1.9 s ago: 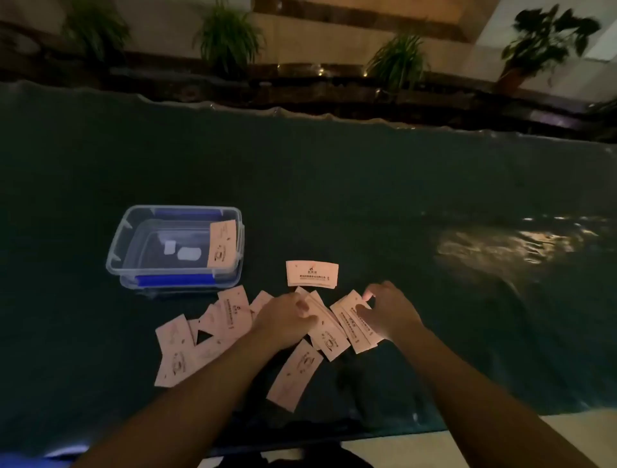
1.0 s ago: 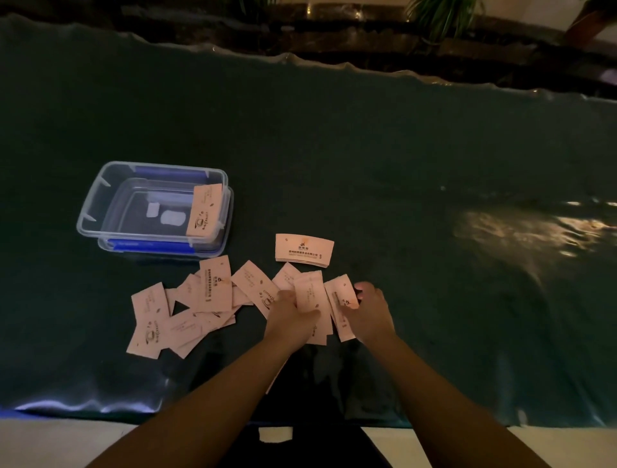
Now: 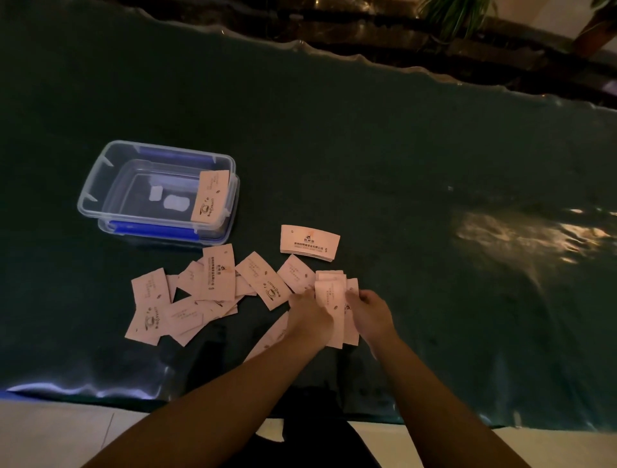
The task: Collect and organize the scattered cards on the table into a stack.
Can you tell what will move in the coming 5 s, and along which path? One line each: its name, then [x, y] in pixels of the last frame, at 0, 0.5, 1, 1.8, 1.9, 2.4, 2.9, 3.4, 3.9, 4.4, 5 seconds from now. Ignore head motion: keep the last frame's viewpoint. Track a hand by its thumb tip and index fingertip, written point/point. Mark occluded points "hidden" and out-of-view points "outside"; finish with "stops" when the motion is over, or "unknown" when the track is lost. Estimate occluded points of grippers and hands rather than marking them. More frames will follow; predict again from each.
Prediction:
bunch of pink cards: [335, 309] [334, 297] [310, 296] [305, 311] [294, 303] [289, 304] [288, 304] [312, 316] [295, 312] [246, 275] [255, 281]
left hand: [324, 309]/[315, 293] [306, 334]/[296, 305] [276, 361]/[266, 319] [279, 316]/[252, 297] [275, 301]/[251, 293] [278, 316]/[266, 316] [277, 332]/[277, 326] [289, 317]/[279, 305] [262, 299]/[258, 290] [229, 289]/[218, 279] [251, 293]/[249, 278]
right hand: [347, 294]/[350, 294] [331, 287]/[334, 282] [297, 296]/[314, 276] [303, 305]/[302, 293] [293, 297]/[295, 282] [277, 294]/[292, 277] [271, 294]/[289, 276] [301, 313]/[309, 294] [286, 304]/[294, 294] [232, 265]/[245, 254] [249, 272]/[258, 259]

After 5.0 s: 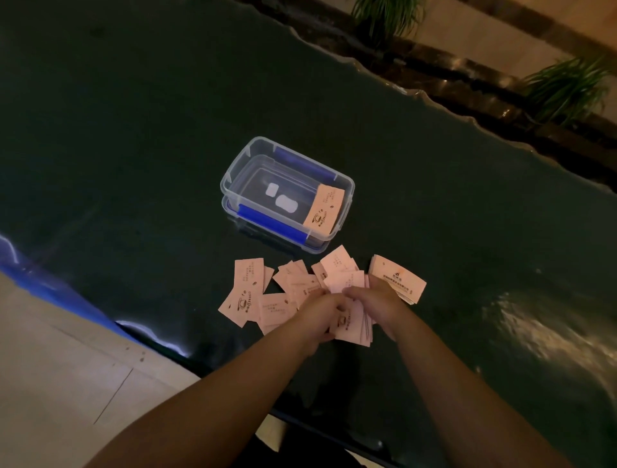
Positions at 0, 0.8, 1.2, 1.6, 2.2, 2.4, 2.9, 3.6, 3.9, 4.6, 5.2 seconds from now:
bunch of pink cards: [347, 299] [347, 319] [353, 327] [342, 294] [338, 298] [341, 299] [333, 296] [326, 293] [317, 312] [307, 324] [266, 294]
left hand: [345, 310]/[343, 295] [327, 307]/[314, 288] [338, 330]/[339, 334] [324, 328]/[319, 326] [311, 317]/[301, 308] [313, 311]/[293, 298] [323, 309]/[307, 309] [321, 316]/[311, 311] [299, 337]/[301, 334] [279, 313]/[273, 304] [240, 279]/[234, 281]
right hand: [343, 289]/[350, 279] [348, 313]/[349, 302] [350, 325]/[350, 311] [337, 304]/[333, 284] [337, 307]/[330, 284] [343, 296]/[337, 280] [333, 288]/[334, 288] [319, 292]/[324, 278] [315, 319]/[307, 286] [297, 332]/[297, 285] [265, 292]/[270, 277]

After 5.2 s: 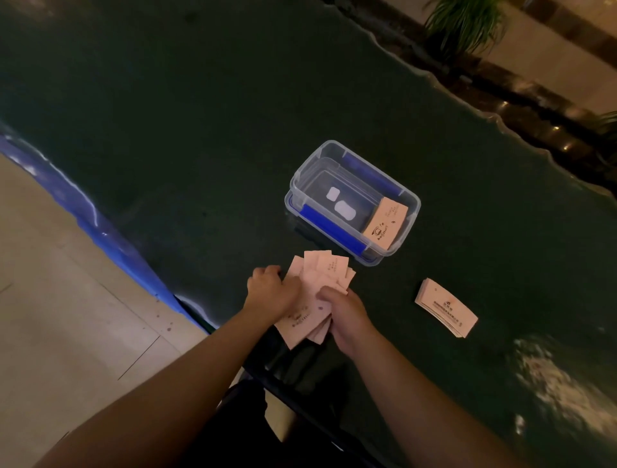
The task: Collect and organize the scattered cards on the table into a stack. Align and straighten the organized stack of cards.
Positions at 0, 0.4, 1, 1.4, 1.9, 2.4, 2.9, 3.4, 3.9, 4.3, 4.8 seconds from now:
bunch of pink cards: [314, 297] [308, 287] [312, 296] [359, 312] [457, 335] [492, 340] [464, 313] [446, 311] [450, 312] [450, 331] [460, 343]
left hand: [293, 278]/[284, 277] [297, 275]/[296, 285] [320, 282]/[317, 282] [365, 298]/[369, 298] [457, 334]/[446, 316] [512, 351]/[478, 311] [462, 308]/[440, 286] [445, 296]/[414, 282] [447, 301]/[427, 287] [452, 322]/[429, 296] [482, 356]/[465, 330]
right hand: [315, 296]/[320, 281] [300, 282]/[308, 277] [323, 285]/[315, 276] [378, 294]/[363, 290] [492, 364]/[467, 331] [521, 364]/[505, 336] [479, 324]/[480, 317] [463, 312]/[468, 315] [464, 317]/[462, 319] [470, 340]/[467, 332] [462, 363]/[449, 348]

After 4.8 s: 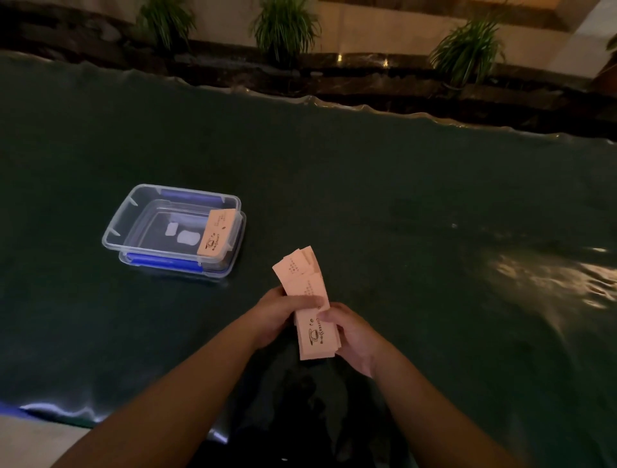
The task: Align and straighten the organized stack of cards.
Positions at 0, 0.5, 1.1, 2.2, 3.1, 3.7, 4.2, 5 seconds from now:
bunch of pink cards: [309, 303] [299, 294] [295, 291] [292, 288] [284, 291] [301, 288] [304, 293] [307, 290]
left hand: [320, 305]/[313, 289] [306, 323]/[302, 275] [297, 321]/[290, 262] [303, 317]/[286, 253] [290, 318]/[284, 270] [281, 309]/[280, 268] [287, 318]/[280, 267] [294, 314]/[282, 257]
right hand: [314, 319]/[315, 311] [300, 329]/[308, 272] [289, 326]/[307, 263] [287, 322]/[310, 255] [280, 326]/[292, 267] [306, 322]/[329, 273] [314, 321]/[336, 263] [315, 315]/[337, 264]

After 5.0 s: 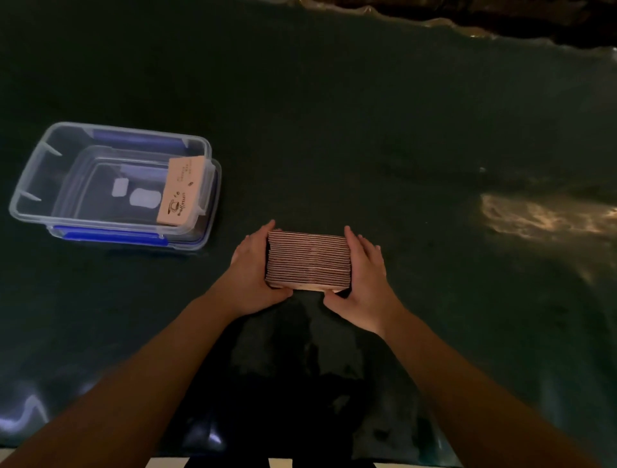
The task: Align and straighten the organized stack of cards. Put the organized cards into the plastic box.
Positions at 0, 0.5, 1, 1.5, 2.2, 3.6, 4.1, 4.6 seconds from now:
bunch of pink cards: [308, 261] [307, 262] [305, 255] [305, 252] [231, 201] [117, 175] [133, 182] [104, 180]
left hand: [294, 292]/[274, 220] [288, 293]/[280, 233] [290, 288]/[278, 230] [287, 284]/[279, 233] [205, 223]/[205, 174] [108, 155]/[119, 159] [123, 167]/[129, 170] [107, 159]/[104, 136]
right hand: [321, 291]/[345, 226] [322, 297]/[338, 238] [318, 287]/[333, 230] [318, 284]/[330, 232] [239, 260]/[262, 206] [104, 165]/[115, 168] [124, 187]/[136, 185] [134, 181]/[118, 178]

